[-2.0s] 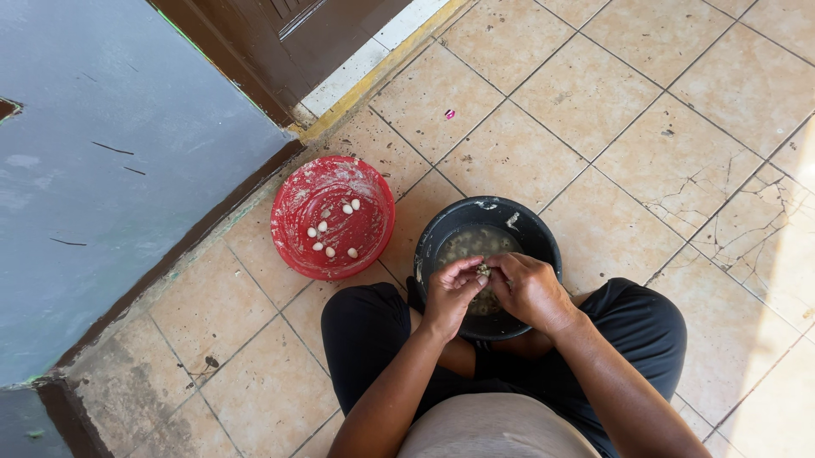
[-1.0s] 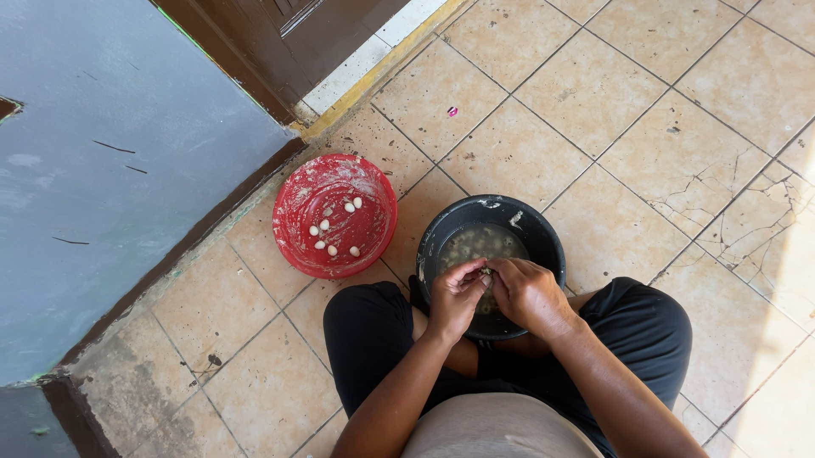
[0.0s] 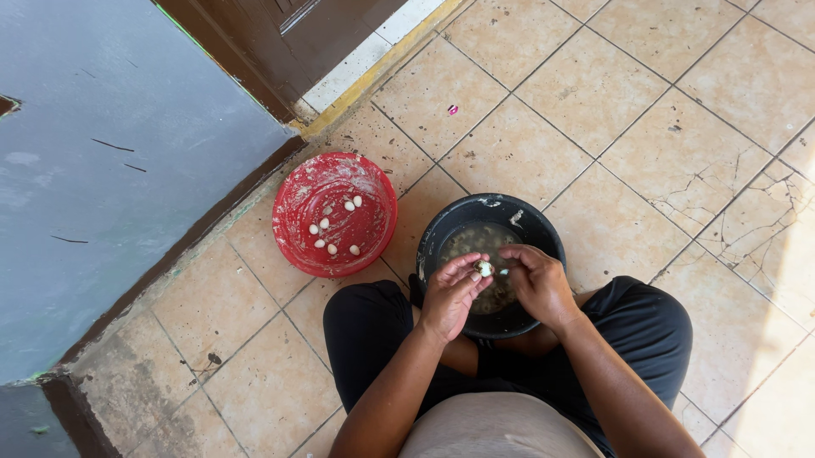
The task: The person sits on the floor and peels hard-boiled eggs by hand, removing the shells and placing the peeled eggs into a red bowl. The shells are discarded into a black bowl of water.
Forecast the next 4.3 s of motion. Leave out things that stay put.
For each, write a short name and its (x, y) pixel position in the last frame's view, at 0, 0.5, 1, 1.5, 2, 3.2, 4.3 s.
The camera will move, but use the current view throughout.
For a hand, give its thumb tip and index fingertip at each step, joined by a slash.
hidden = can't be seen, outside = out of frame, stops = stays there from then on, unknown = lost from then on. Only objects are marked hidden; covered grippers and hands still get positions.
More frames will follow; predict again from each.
right hand: (515, 263)/(504, 251) (495, 268)/(491, 259) (507, 259)/(503, 254) (503, 263)/(500, 258) (492, 268)/(486, 260) (522, 251)/(513, 243) (487, 281)/(487, 269)

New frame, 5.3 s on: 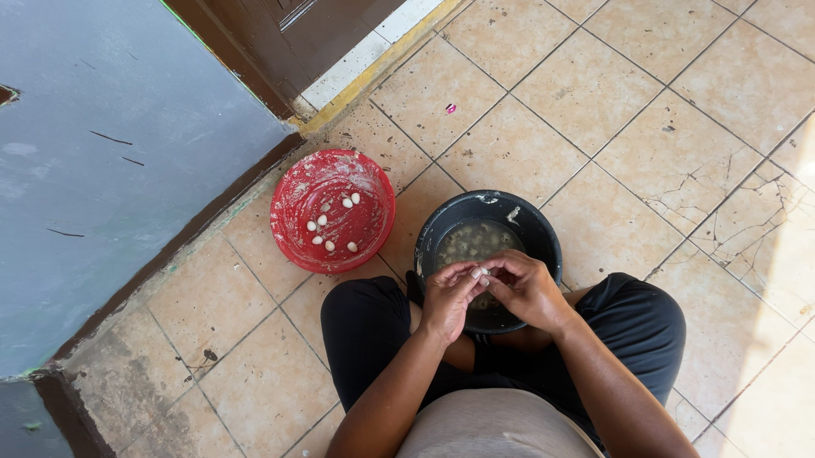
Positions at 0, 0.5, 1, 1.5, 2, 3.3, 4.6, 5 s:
right hand: (486, 283)/(483, 269) (492, 270)/(486, 264) (495, 265)/(495, 259) (502, 264)/(497, 255) (490, 271)/(486, 259) (491, 277)/(488, 265) (495, 266)/(493, 258) (497, 271)/(493, 260)

